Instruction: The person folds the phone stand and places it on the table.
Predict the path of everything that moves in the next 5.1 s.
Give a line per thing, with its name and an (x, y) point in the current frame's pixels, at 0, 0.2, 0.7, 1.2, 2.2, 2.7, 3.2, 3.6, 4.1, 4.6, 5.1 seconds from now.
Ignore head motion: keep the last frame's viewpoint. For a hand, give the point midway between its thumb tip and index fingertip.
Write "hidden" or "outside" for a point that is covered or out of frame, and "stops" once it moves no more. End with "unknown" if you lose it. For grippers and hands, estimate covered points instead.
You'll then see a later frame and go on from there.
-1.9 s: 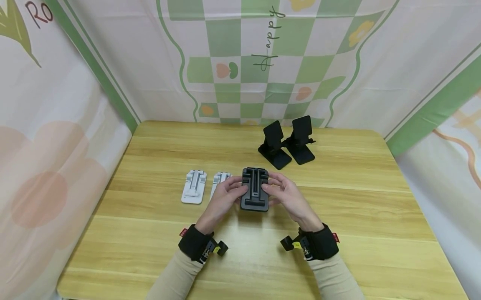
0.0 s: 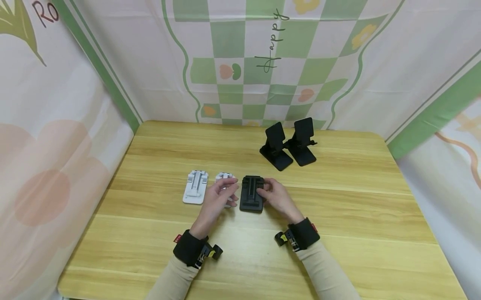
black folding phone stand: (276, 147) (276, 147) (276, 147) (276, 147) (276, 147) (276, 147) (275, 147) (276, 147) (275, 148) (276, 155) (281, 161)
left hand: (245, 184) (246, 184) (247, 185) (249, 187) (247, 188) (248, 190) (249, 191) (250, 194) (251, 195) stops
right hand: (269, 185) (269, 185) (270, 186) (270, 186) (289, 154) (291, 135) (288, 130) (286, 131) (284, 135) (287, 140) (296, 145)

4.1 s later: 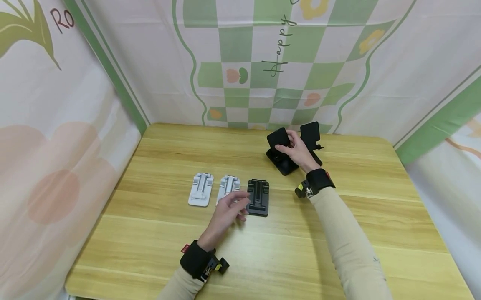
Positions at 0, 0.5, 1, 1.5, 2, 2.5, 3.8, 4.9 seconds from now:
black folding phone stand: (280, 152) (282, 158) (287, 165) (285, 172) (272, 181) (269, 186) stops
left hand: (256, 198) (257, 199) (259, 197) (262, 196) (267, 191) (269, 195) stops
right hand: (290, 138) (293, 143) (302, 149) (300, 157) (290, 164) (286, 169) (278, 178) (278, 176)

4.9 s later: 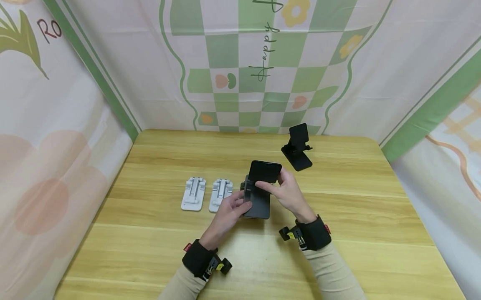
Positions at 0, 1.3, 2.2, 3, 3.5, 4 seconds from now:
right hand: (267, 177) (269, 174) (276, 168) (271, 173) (268, 179) (265, 185)

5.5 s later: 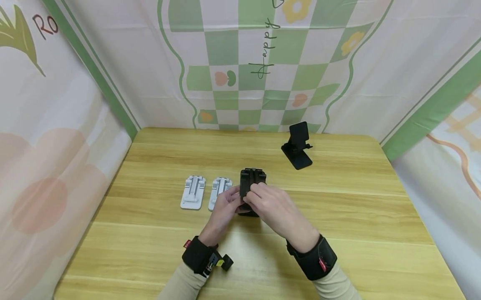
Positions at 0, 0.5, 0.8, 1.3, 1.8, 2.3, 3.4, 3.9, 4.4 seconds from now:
left hand: (254, 190) (254, 189) (253, 187) (252, 187) (252, 187) (247, 179) (252, 177) stops
right hand: (256, 203) (262, 186) (279, 167) (275, 171) (268, 177) stops

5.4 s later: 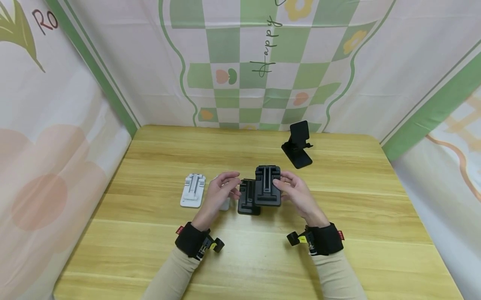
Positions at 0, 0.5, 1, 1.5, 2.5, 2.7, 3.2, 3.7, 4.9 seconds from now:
black folding phone stand: (268, 185) (273, 192) (273, 197) stops
left hand: (247, 178) (244, 178) (245, 179) (247, 179) (248, 182) (248, 184) (251, 187) (254, 191) (255, 192)
right hand: (285, 177) (288, 185) (288, 190) (291, 190) (294, 188) (302, 174) (325, 145) (317, 133) (307, 131)

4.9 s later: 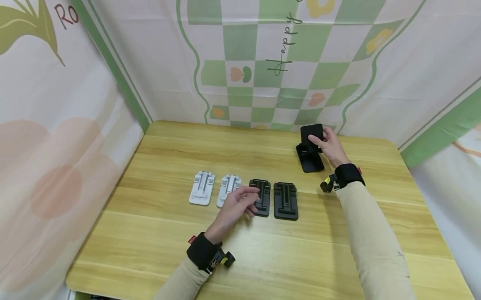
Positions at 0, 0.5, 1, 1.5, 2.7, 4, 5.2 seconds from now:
black folding phone stand: (310, 148) (316, 151) (308, 154) (283, 167) (273, 175) (273, 176) (274, 180)
left hand: (266, 194) (270, 195) (269, 188) (274, 182) (276, 187) (276, 190) (278, 192)
right hand: (322, 133) (328, 135) (323, 137) (298, 149) (281, 165) stops

